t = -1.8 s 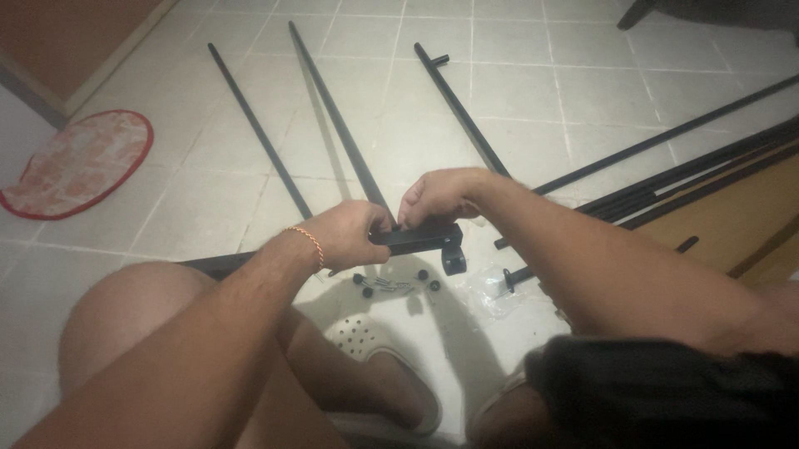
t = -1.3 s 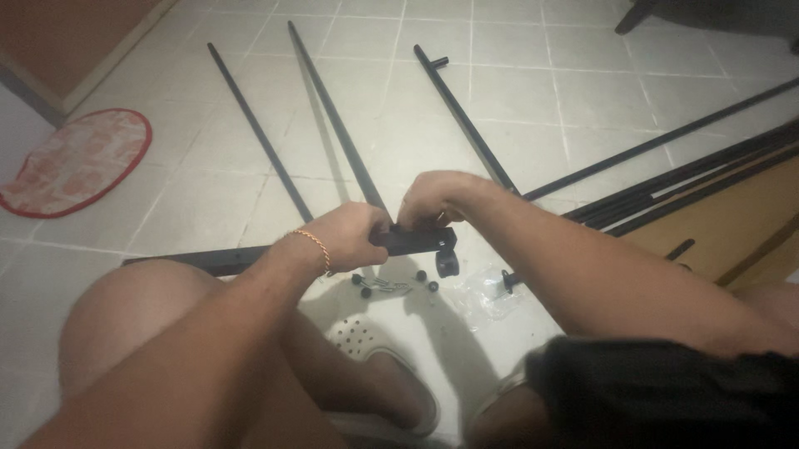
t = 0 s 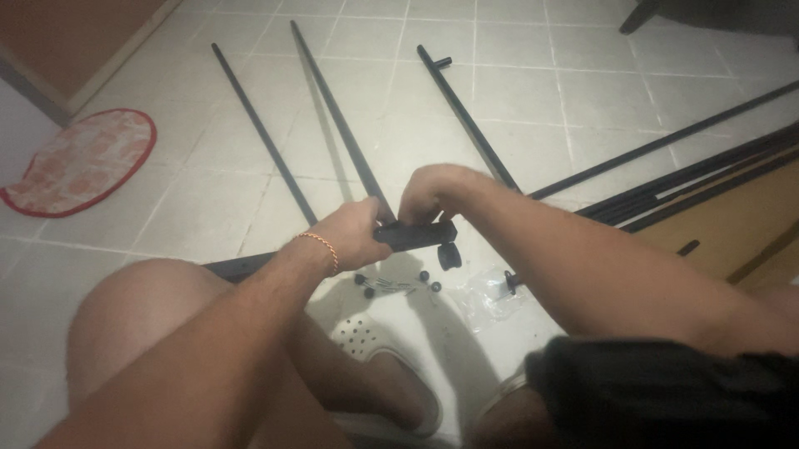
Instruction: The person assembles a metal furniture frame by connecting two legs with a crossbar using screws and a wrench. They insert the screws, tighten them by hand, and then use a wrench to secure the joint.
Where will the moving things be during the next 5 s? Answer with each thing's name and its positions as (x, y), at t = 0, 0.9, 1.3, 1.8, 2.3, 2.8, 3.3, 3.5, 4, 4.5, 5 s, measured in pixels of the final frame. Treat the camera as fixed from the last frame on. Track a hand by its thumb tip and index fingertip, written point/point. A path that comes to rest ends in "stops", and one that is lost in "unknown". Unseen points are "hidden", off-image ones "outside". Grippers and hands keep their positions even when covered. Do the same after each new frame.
left hand: (384, 251)/(381, 219) (394, 250)/(382, 238) (397, 253)/(381, 240) (392, 248)/(380, 232) (390, 252)/(382, 226) (374, 262)/(378, 240) (371, 259)/(375, 244) (380, 258)/(385, 245) (384, 258)/(375, 238) (385, 258)/(380, 247) (386, 260)/(379, 245)
right hand: (404, 225)/(402, 225) (416, 226)/(412, 229) (414, 222)/(412, 229) (426, 244)/(411, 236) (427, 241)/(414, 232) (424, 248)/(413, 240) (425, 246)/(412, 241) (428, 247)/(412, 242) (422, 239)/(415, 236) stops

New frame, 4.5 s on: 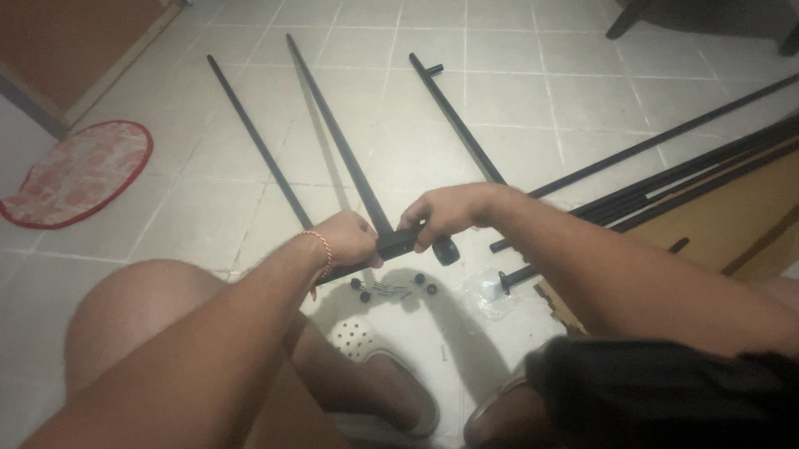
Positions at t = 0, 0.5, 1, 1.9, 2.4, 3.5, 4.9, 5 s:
black square base bar with caster wheel: (390, 246) (392, 245) (394, 251) (387, 253) (389, 246) (396, 229) (405, 224) (405, 224)
black metal pole: (337, 135) (338, 135) (338, 139) (335, 139) (336, 134) (345, 126) stops
left hand: (382, 264)/(377, 254) (383, 266)/(376, 251) (378, 255)/(378, 259) (369, 266)/(362, 256) (375, 261)/(367, 256) (385, 245)/(384, 234) (385, 233)/(408, 215) (384, 234)/(405, 220)
right hand: (423, 249)/(406, 244) (422, 248)/(406, 239) (408, 232)/(404, 240) (396, 238)/(393, 245) (410, 252)/(398, 245) (421, 232)/(411, 222) (419, 234)/(415, 223) (420, 233)/(419, 222)

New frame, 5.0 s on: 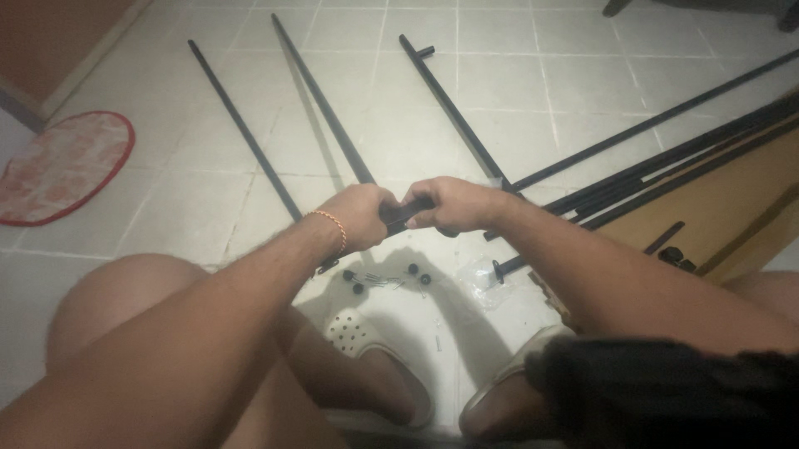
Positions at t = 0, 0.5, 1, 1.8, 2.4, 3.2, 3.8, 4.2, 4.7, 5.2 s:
black square base bar with caster wheel: (396, 218) (405, 217) (410, 224) (420, 205) (423, 195) stops
black metal pole: (328, 114) (334, 122) (349, 149) (343, 119) (323, 101) (319, 103) stops
left hand: (375, 230)/(395, 213) (374, 231)/(403, 206) (374, 241)/(401, 222) (390, 219)/(412, 208) (396, 218)/(415, 191) stops
right hand: (411, 227)/(410, 215) (473, 219)/(475, 225) (447, 322)/(450, 315) (441, 270)/(443, 266) (432, 209)/(433, 212) (426, 207)/(436, 204) (423, 216)/(431, 210) (425, 213)/(432, 208) stops

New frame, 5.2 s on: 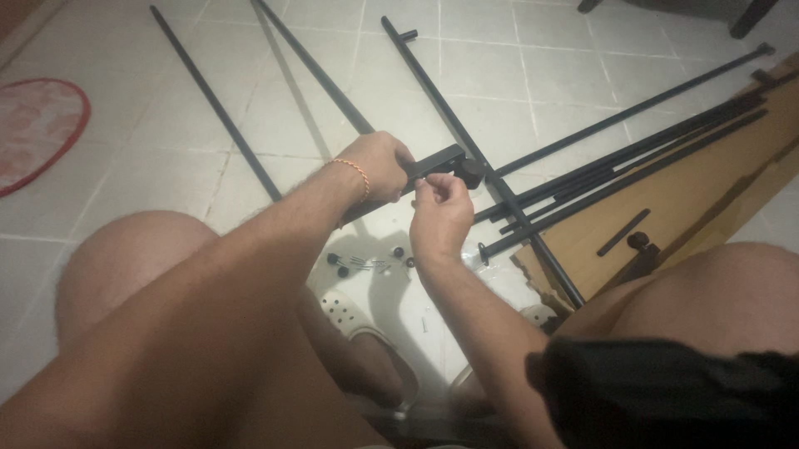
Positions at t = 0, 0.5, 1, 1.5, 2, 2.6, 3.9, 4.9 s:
black square base bar with caster wheel: (422, 166) (422, 166) (425, 167) (422, 169) (425, 171) (424, 172) (413, 191) (395, 183)
black metal pole: (323, 79) (324, 78) (325, 80) (324, 79) (327, 79) (325, 81) (351, 130) (319, 81)
small silver screw: (424, 177) (426, 179) (428, 181) (428, 183) (428, 185) hidden (420, 197) (414, 182)
left hand: (393, 193)/(411, 171) (394, 194)/(412, 169) (395, 195)/(413, 171) (395, 194)/(413, 173) (395, 198)/(416, 176) (395, 200)/(414, 179) (385, 201)/(406, 183) (376, 198)/(406, 174)
right hand: (421, 180)/(427, 179) (430, 175)/(421, 198) (424, 185)/(429, 180) (424, 185)/(430, 189) (427, 184)/(435, 185) (425, 186)/(433, 188) (444, 319)/(454, 319) (416, 203)/(420, 201)

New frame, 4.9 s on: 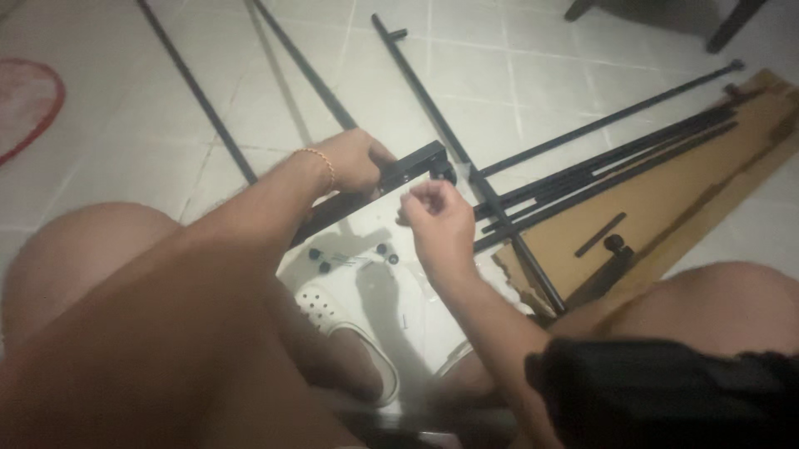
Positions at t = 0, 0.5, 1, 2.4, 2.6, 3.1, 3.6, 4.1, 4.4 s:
black square base bar with caster wheel: (387, 178) (364, 197) (363, 199) (362, 203) stops
small silver screw: (403, 200) (390, 188) (391, 192) (389, 196) stops
right hand: (407, 199)/(412, 196) (390, 189)/(394, 186) (389, 195)/(393, 191) (388, 201)/(395, 197) (389, 198)/(396, 201) (405, 190)/(395, 212) (387, 200)/(397, 217) (391, 214)/(400, 209) (376, 275)/(388, 292)

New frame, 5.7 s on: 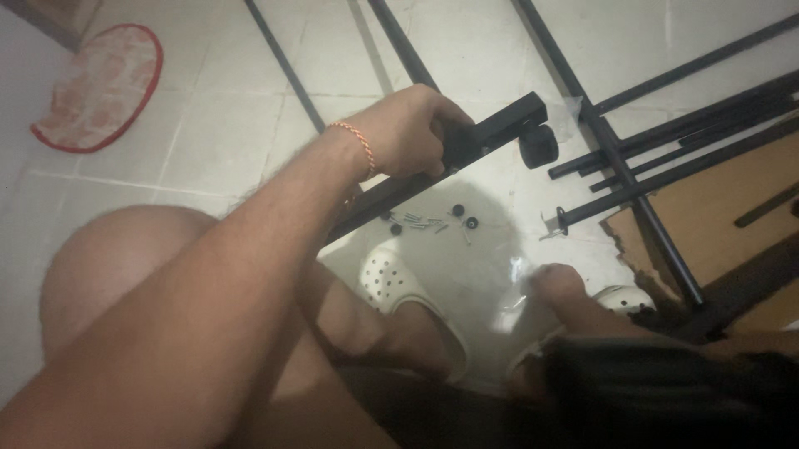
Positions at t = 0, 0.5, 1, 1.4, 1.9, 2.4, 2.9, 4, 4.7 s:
black square base bar with caster wheel: (415, 185) (402, 185) (409, 187) (412, 196) (408, 188) (419, 162) (424, 163) stops
black metal pole: (402, 45) (386, 34) (395, 44) (415, 65) (397, 47) outside outside outside outside
small silver screw: (484, 150) (475, 152) (483, 153) (493, 156) (484, 150) (490, 129) stops
small silver screw: (453, 170) (445, 170) (453, 174) (460, 177) (454, 171) (458, 149) (464, 149) stops
clear plastic bag: (514, 294) (512, 276) (495, 309) (494, 314) (491, 321) stops
small silver wrench: hidden hidden hidden (508, 264) (519, 247) (507, 153) (509, 136) (499, 149) (489, 148)
left hand: (432, 166)/(464, 127) (430, 170)/(464, 138) (431, 167)/(470, 136) (438, 172)/(465, 122) (440, 168)/(473, 134) (439, 149)/(473, 108) (445, 149)/(481, 109) (450, 153)/(483, 109) (451, 156)/(482, 108)
right hand: (530, 284)/(533, 281) (530, 242)/(535, 241) (520, 272)/(531, 269) (508, 269)/(522, 263) (513, 259)/(516, 246) (523, 160)/(518, 158) (522, 147)/(520, 139) (501, 170)/(496, 170) (487, 166)/(479, 170)

